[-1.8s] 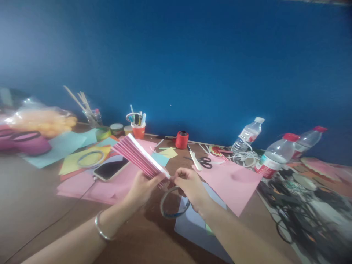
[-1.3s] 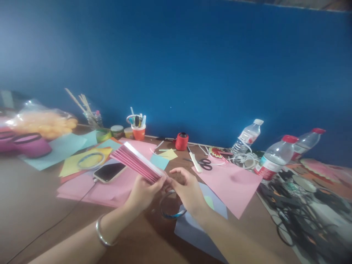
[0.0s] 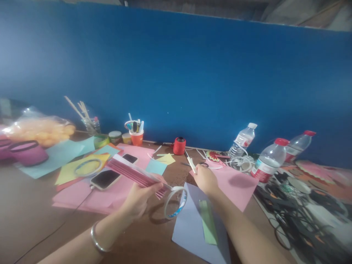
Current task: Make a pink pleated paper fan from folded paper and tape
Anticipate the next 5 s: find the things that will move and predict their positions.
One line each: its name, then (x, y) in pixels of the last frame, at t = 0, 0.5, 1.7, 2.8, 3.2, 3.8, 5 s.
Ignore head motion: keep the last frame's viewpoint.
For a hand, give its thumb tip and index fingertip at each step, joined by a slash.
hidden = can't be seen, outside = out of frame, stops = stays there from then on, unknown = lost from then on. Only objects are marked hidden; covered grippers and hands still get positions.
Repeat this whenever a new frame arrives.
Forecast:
pink pleated paper: (136, 174) (138, 171) (140, 171) (135, 177) (155, 192) (156, 202) (158, 180)
roll of double-sided tape: (175, 202) (178, 209) (176, 209) (178, 197) (181, 190) (184, 179) (187, 179)
left hand: (163, 184)/(163, 185) (161, 181)/(163, 185) (157, 178)/(157, 179) (154, 184)/(157, 179) unknown
right hand: (196, 173)/(196, 172) (196, 171)/(200, 173) (166, 188)/(169, 196) (172, 179)/(171, 177) (192, 173)/(186, 174) (187, 175)/(181, 166) (193, 167)/(189, 165)

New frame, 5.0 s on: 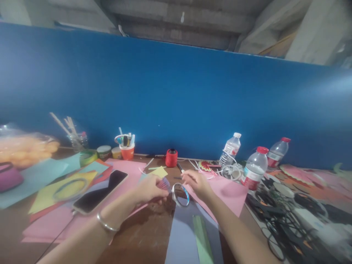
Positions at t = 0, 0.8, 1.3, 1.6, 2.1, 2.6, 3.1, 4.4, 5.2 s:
pink pleated paper: (150, 198) (151, 213) (157, 201) (153, 201) (155, 198) (153, 200) (153, 199) (149, 199) (154, 193)
roll of double-sided tape: (180, 194) (183, 196) (169, 194) (168, 190) (169, 182) (164, 199) (164, 201) (165, 199) (165, 205)
black-handled scissors: hidden (190, 180) (205, 178) (198, 185) (194, 186) (187, 190) stops
left hand: (170, 193)/(168, 196) (176, 194)/(177, 194) (173, 183)/(173, 174) (168, 172)/(167, 178) (170, 175)/(168, 167) (171, 179)/(169, 168) (170, 182)/(169, 164) (169, 181)/(167, 164) (170, 184)/(166, 168)
right hand: (185, 180)/(182, 178) (198, 182)/(196, 182) (213, 176)/(212, 173) (196, 185)/(202, 189) (194, 192)/(207, 203) (185, 198)/(199, 205) (183, 197)/(197, 204) stops

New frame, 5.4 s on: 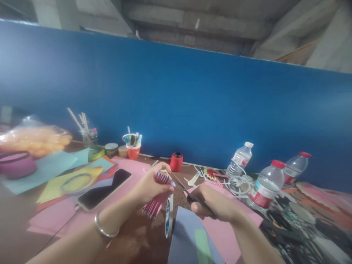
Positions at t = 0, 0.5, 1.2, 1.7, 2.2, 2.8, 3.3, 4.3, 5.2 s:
pink pleated paper: (158, 197) (160, 196) (164, 210) (174, 192) (177, 179) (176, 200) (166, 216) (165, 211) (176, 215)
black-handled scissors: (190, 197) (189, 190) hidden hidden hidden (194, 205) hidden hidden hidden
left hand: (174, 189)/(169, 174) (171, 178)/(169, 178) (174, 178)/(175, 175) (182, 201)/(184, 187) (180, 189)/(183, 183) (182, 203)/(186, 189) (179, 187)/(179, 182) (174, 187)/(179, 188) (174, 188)/(176, 188)
right hand: (188, 205)/(203, 216) (192, 194)/(196, 193) (170, 195)/(171, 198) (189, 190)/(183, 191) (186, 203)/(177, 198) (191, 178)/(194, 186) (182, 185)/(182, 188) (183, 187)/(182, 186) (182, 194)/(179, 191)

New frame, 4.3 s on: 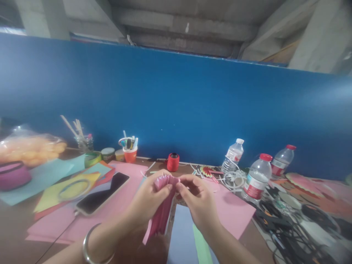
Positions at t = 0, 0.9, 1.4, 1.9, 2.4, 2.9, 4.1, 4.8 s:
pink pleated paper: (162, 207) (172, 209) (172, 210) (171, 207) (175, 222) (169, 225) (168, 183) (167, 183)
left hand: (170, 184)/(174, 185) (170, 185)/(172, 184) (169, 185)/(170, 184) (165, 189)/(167, 185) (172, 193)/(173, 181) (168, 198)/(174, 188) (171, 182)/(172, 171) (171, 179)/(171, 171)
right hand: (178, 184)/(177, 183) (177, 189)/(174, 188) (175, 191)/(174, 187) (177, 191)/(173, 191) (179, 184)/(180, 186) (178, 184)/(180, 188) (174, 183)/(179, 177) (177, 182)/(179, 172)

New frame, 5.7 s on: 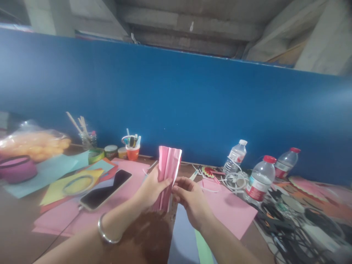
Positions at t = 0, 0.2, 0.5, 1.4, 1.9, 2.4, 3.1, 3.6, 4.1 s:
pink pleated paper: (167, 177) (167, 176) (169, 176) (168, 178) (168, 178) (164, 172) (163, 172) (176, 194) (180, 211)
left hand: (171, 176)/(170, 168) (170, 176)/(169, 168) (170, 177)/(169, 166) (171, 177)/(171, 168) (170, 177)/(170, 168) (168, 171)/(167, 163) (167, 172)/(166, 168) (181, 193)/(183, 185) (176, 181)/(178, 184)
right hand: (174, 187)/(174, 183) (173, 187)/(173, 186) (173, 187)/(176, 190) (175, 191)/(178, 188) (174, 190)/(180, 187) (170, 197)/(176, 181) (180, 183)/(183, 178) (190, 173)/(191, 176) (185, 185)/(185, 179)

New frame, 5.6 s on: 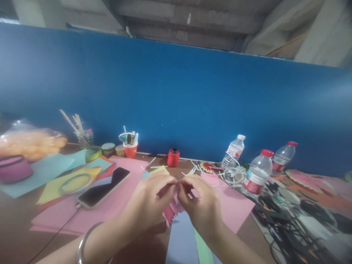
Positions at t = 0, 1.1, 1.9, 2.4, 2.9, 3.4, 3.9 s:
pink pleated paper: (173, 205) (175, 207) (175, 205) (176, 206) (174, 205) (179, 193) (169, 169)
white tape backing strip: hidden hidden hidden hidden hidden (187, 176) (200, 166)
left hand: (172, 185)/(178, 188) (174, 185)/(178, 189) (174, 185)/(178, 188) (174, 185)/(176, 189) (174, 185)/(177, 189) (164, 168)/(168, 172) (148, 156)/(149, 156)
right hand: (183, 186)/(179, 192) (183, 184)/(180, 189) (183, 185)/(180, 188) (184, 183)/(182, 186) (182, 185)/(180, 191) (197, 172)/(195, 175) (218, 163)/(221, 166)

